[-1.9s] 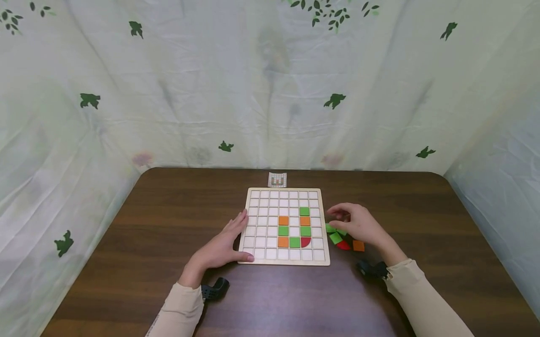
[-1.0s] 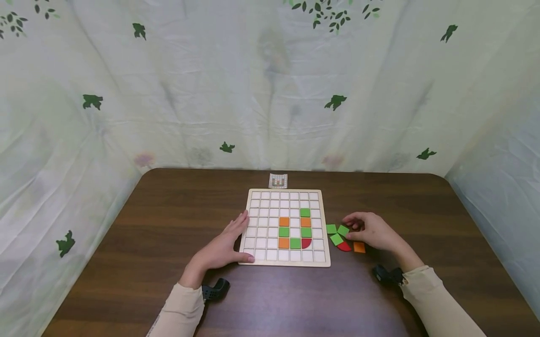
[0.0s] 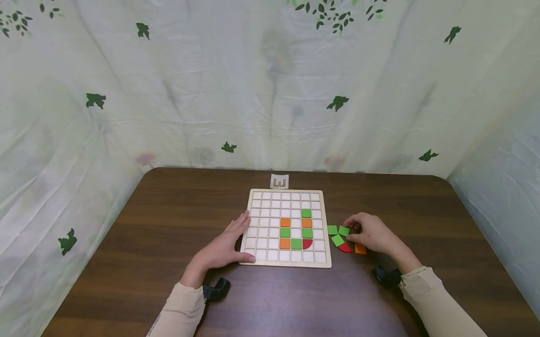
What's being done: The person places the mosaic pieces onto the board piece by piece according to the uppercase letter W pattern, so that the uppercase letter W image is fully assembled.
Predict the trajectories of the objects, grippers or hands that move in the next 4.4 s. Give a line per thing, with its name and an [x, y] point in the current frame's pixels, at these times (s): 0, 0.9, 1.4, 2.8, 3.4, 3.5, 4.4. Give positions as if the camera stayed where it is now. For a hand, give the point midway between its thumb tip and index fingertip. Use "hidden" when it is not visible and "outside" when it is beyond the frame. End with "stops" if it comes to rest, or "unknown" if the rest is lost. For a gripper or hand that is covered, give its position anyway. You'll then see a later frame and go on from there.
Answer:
green square mosaic tile: [344, 231] [342, 226] [335, 225] [301, 234] [285, 239] [283, 240] [275, 243]
right hand: [336, 234] [335, 227] [328, 227] [294, 235] [277, 240] [275, 241] [268, 242]

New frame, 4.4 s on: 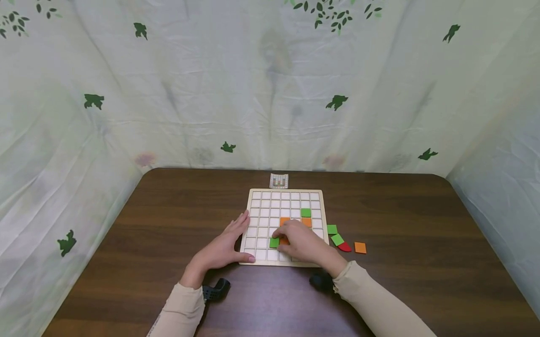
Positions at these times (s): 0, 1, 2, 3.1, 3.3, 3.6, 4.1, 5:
right hand: [267, 242] [271, 238] [311, 228] [335, 243] [337, 246] [337, 248] stops

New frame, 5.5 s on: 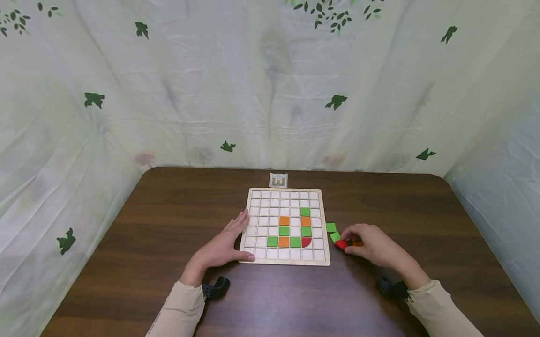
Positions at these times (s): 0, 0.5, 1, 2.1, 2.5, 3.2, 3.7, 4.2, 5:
red quarter-circle mosaic tile: [342, 244] [325, 241] [306, 240] [271, 239] [265, 238] stops
right hand: [334, 246] [319, 245] [301, 244] [265, 242] [259, 240] stops

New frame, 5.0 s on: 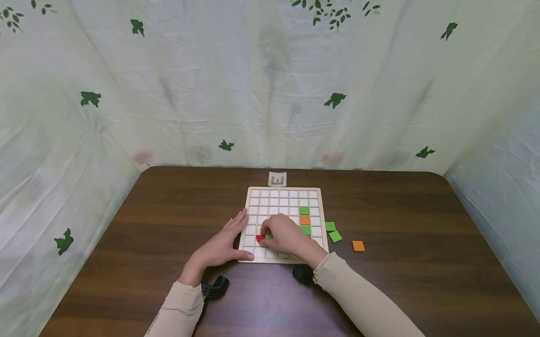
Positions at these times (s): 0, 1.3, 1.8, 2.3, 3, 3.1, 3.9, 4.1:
right hand: [254, 240] [315, 226] [326, 232] [328, 236] [327, 239] stops

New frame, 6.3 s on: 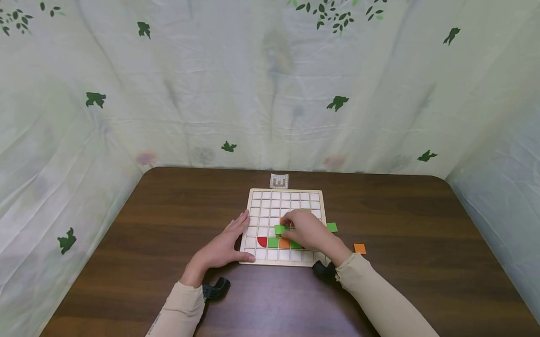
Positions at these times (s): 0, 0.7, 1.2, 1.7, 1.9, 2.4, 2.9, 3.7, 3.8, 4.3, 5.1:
green square mosaic tile: [280, 229] [265, 231] stops
right hand: [273, 231] [258, 232] [257, 231] [257, 231] [257, 230] [274, 227] [310, 231] [344, 238] [347, 240] [352, 247] [352, 248]

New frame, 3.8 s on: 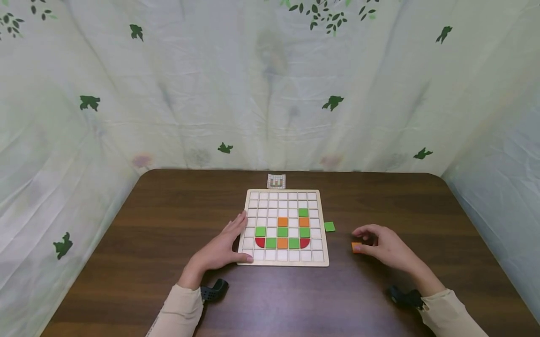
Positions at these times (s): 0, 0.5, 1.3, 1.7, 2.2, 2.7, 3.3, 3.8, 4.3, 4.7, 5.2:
orange square mosaic tile: [357, 247] [357, 247] [357, 246] [350, 239] [335, 235] [318, 233] [300, 229] [288, 225] [277, 223] [269, 222] [265, 221]
right hand: [344, 240] [349, 246] [349, 248] [343, 241] [328, 236] [311, 234] [292, 230] [281, 226] [270, 223] [261, 222] [257, 220]

